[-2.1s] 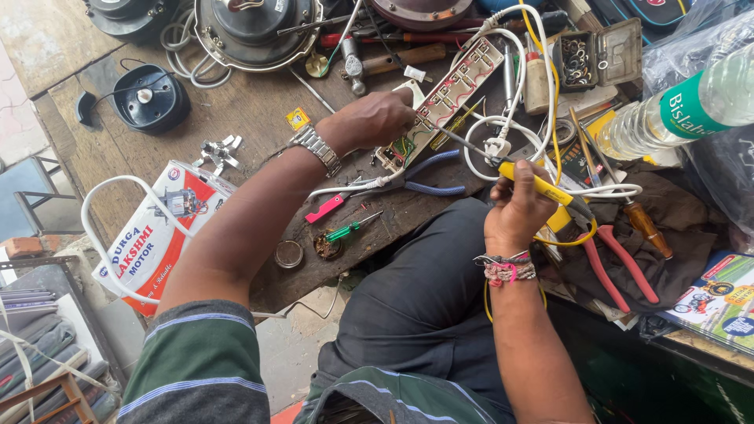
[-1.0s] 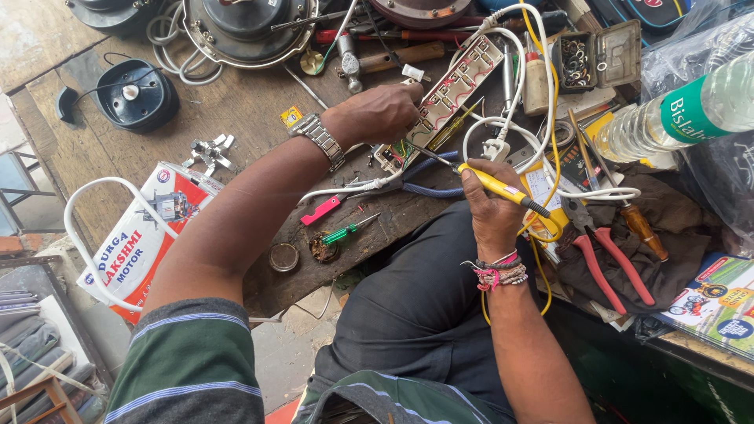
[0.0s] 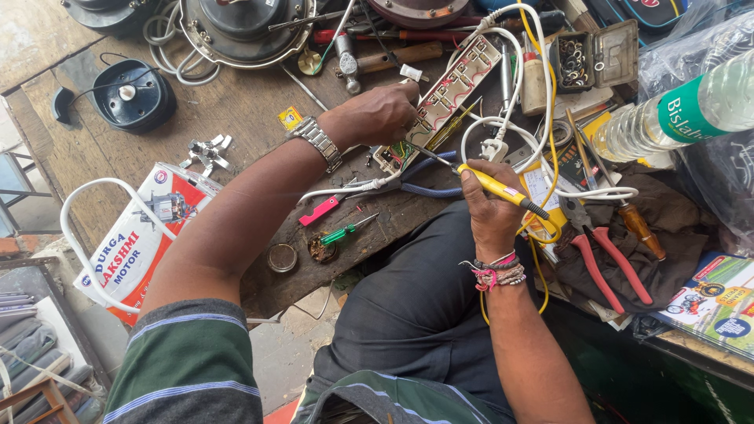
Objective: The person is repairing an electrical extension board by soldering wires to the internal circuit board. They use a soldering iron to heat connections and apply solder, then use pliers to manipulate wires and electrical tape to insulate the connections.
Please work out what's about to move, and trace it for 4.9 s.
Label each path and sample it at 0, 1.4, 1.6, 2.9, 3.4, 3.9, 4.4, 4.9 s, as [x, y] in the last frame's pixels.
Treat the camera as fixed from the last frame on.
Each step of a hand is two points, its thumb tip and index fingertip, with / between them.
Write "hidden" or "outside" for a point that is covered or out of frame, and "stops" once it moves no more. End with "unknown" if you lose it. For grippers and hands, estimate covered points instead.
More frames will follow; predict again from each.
yellow soldering iron: [489, 183] [515, 187] [516, 187] [491, 182] [487, 181] [502, 185] [536, 189] [534, 188]
left hand: [401, 125]/[396, 128] [404, 125]/[400, 129] [404, 122]/[413, 119] [403, 124]/[402, 126] stops
right hand: [463, 172]/[470, 164] [496, 170]/[499, 167] [499, 171]/[500, 167] [466, 171]/[471, 164] [461, 170]/[468, 162] [478, 170]/[482, 163] [528, 168]/[524, 169] [525, 168]/[522, 169]

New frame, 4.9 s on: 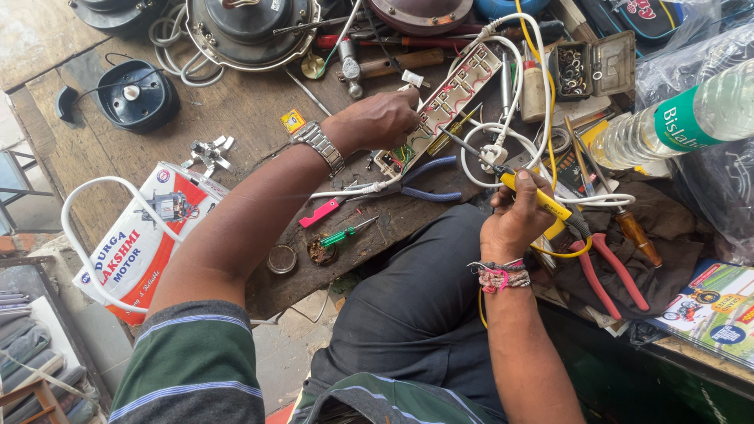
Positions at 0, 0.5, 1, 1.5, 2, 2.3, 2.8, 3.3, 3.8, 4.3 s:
yellow soldering iron: [534, 194] [535, 196] [534, 196] [530, 197] [516, 192] [499, 190] [507, 188] [407, 134] [393, 135] [392, 136]
left hand: [405, 130]/[403, 132] [404, 128]/[413, 122] [410, 178]/[402, 169] [395, 158]/[391, 157] [394, 153]/[391, 153] [396, 155]/[390, 154] [399, 166]/[393, 160] [424, 224]/[422, 209] stops
right hand: [525, 174]/[522, 175] [528, 174]/[523, 175] [524, 176]/[523, 176] [520, 176]/[518, 174] [498, 174]/[500, 172] [475, 178]/[480, 170] [484, 173]/[489, 166] [380, 130]/[382, 118] [373, 133]/[374, 116] [370, 134]/[373, 117]

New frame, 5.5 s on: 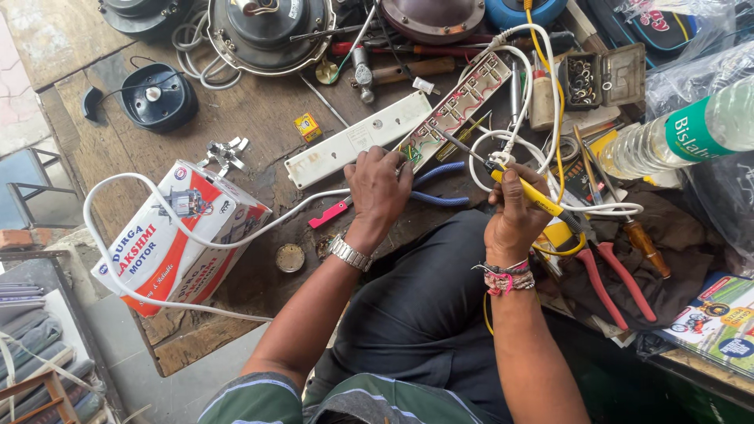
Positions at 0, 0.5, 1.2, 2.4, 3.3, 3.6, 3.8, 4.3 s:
yellow soldering iron: [527, 190] [521, 188] [503, 183] stops
left hand: [411, 166]/[403, 161] [404, 155]/[398, 158] stops
right hand: [510, 172]/[513, 166] [502, 170]/[504, 169] [478, 169]/[482, 164] stops

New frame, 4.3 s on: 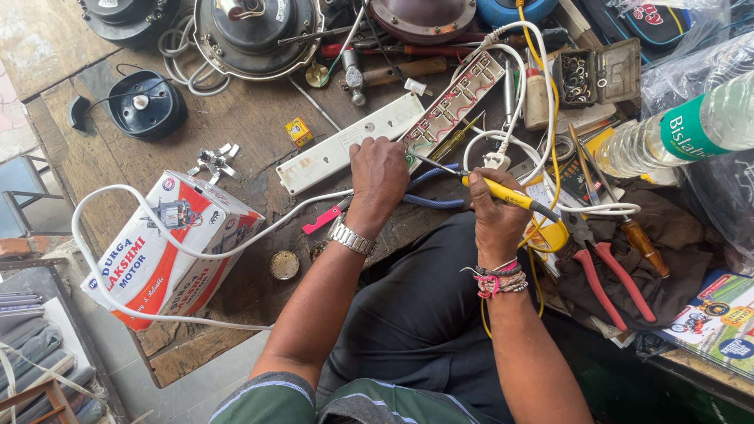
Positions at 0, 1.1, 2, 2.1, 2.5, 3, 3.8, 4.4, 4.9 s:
yellow soldering iron: [497, 188] [521, 194] [508, 192] [501, 191] [495, 190] stops
right hand: [473, 177]/[477, 171] [505, 174]/[506, 171] [485, 176]/[489, 172] [478, 176]/[481, 173] [472, 175]/[476, 171] [470, 176]/[473, 172] [477, 176]/[481, 172] [475, 176]/[479, 170] [470, 176]/[475, 170]

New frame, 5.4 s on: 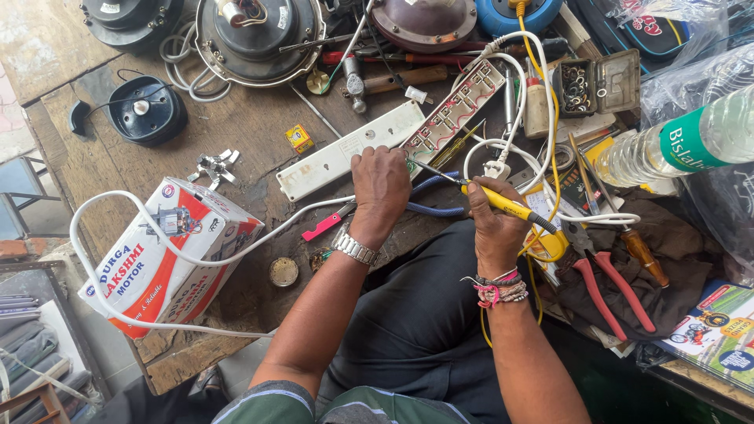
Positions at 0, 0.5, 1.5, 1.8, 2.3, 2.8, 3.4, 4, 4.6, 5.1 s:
yellow soldering iron: [496, 199] [502, 201] [517, 203] [519, 205] [500, 202] [492, 204] [494, 207] [491, 206] [500, 207] [500, 207]
left hand: [397, 163]/[399, 165] [397, 164]/[399, 164] [410, 171]/[393, 170] [405, 172]/[395, 173] [404, 170]/[400, 162] stops
right hand: [472, 186]/[477, 179] [480, 186]/[485, 180] [496, 185]/[501, 180] [498, 184]/[502, 179] [476, 188]/[481, 183] [465, 190]/[471, 185] [470, 191]/[477, 184] [465, 192]/[472, 186] [475, 191]/[482, 184] [476, 190]/[484, 185]

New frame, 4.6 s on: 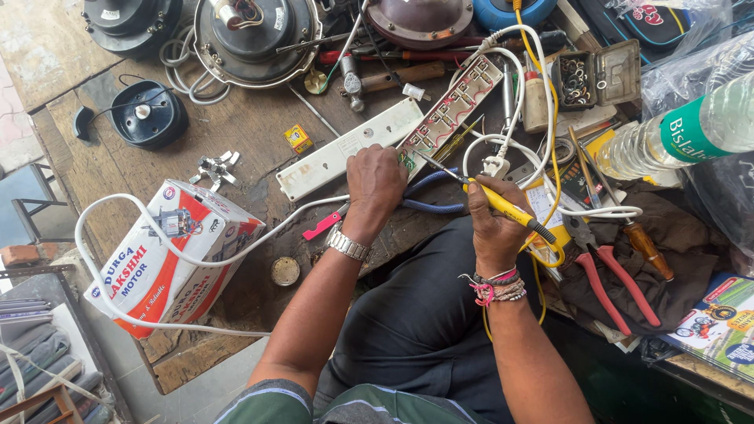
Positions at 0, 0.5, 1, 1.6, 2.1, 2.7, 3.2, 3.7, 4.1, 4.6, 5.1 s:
left hand: [402, 164]/[395, 165] [401, 163]/[395, 165] [401, 164]/[395, 166] [401, 159]/[392, 170] [399, 153]/[408, 155] [401, 144]/[399, 148] [399, 145]/[399, 141] [399, 169]/[394, 167] [401, 161]/[398, 163] [400, 166]/[394, 161] [401, 200]/[394, 175]
right hand: [472, 186]/[479, 179] [473, 185]/[481, 180] [473, 186]/[481, 181] [481, 185]/[488, 178] [487, 182]/[494, 175] [485, 182]/[492, 176] [464, 187]/[472, 180] stops

